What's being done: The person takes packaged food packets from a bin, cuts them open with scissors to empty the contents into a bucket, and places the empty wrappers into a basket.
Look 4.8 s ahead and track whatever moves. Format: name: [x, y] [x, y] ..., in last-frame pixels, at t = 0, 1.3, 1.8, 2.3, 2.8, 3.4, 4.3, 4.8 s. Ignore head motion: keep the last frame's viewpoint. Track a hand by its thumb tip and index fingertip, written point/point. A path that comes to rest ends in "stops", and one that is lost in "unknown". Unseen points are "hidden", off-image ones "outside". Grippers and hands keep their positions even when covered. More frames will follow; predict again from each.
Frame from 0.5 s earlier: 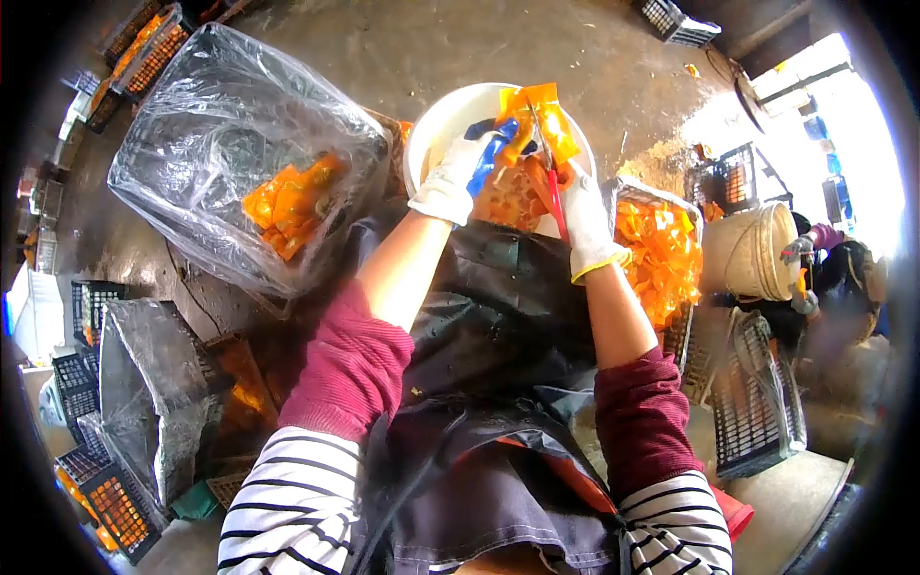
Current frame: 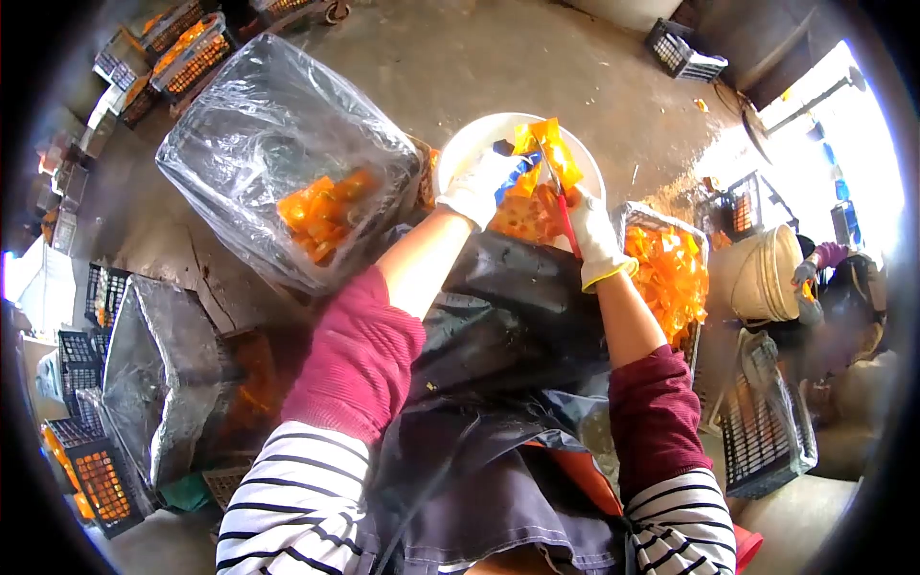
red-handled scissors: [559, 194] [583, 182] [588, 187] [602, 188] [548, 215] [546, 198] [552, 198] [557, 193]
orange food packet: hidden hidden [346, 336] [302, 277] [492, 124] [519, 143] [531, 154] [534, 152]
left hand: [538, 161]/[524, 144] [385, 317]/[376, 312] [337, 322]/[338, 324] [304, 274]/[308, 257] [478, 104]/[492, 100] [508, 128]/[508, 128] [518, 154]/[515, 156] [528, 168]/[522, 156]
right hand: [574, 184]/[559, 180] [597, 160]/[579, 168] [589, 179]/[586, 161] [592, 174]/[578, 178] [536, 210]/[532, 203] [532, 197]/[531, 192] [546, 200]/[540, 193] [559, 193]/[557, 184]

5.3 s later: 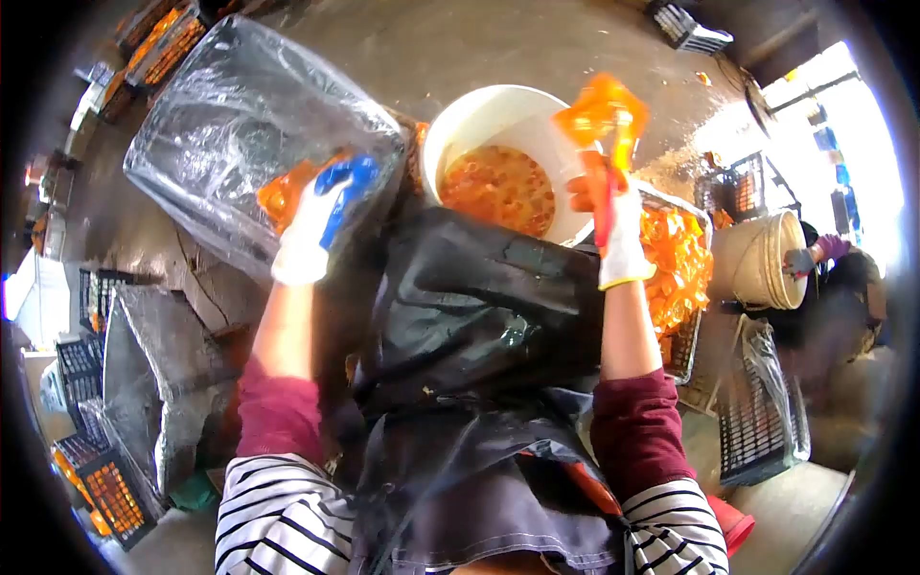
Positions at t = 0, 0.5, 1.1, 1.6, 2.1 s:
red-handled scissors: [609, 175] [638, 184] [596, 176] [613, 186] [594, 172]
left hand: [363, 189]/[372, 169] [364, 305]/[361, 305] [407, 310]/[404, 312] [415, 336]/[412, 336] [378, 321]/[380, 322]
right hand: [602, 162]/[590, 157] [657, 175]/[626, 158] [605, 149]/[583, 151] [638, 166]/[606, 162] [605, 145]/[581, 150]

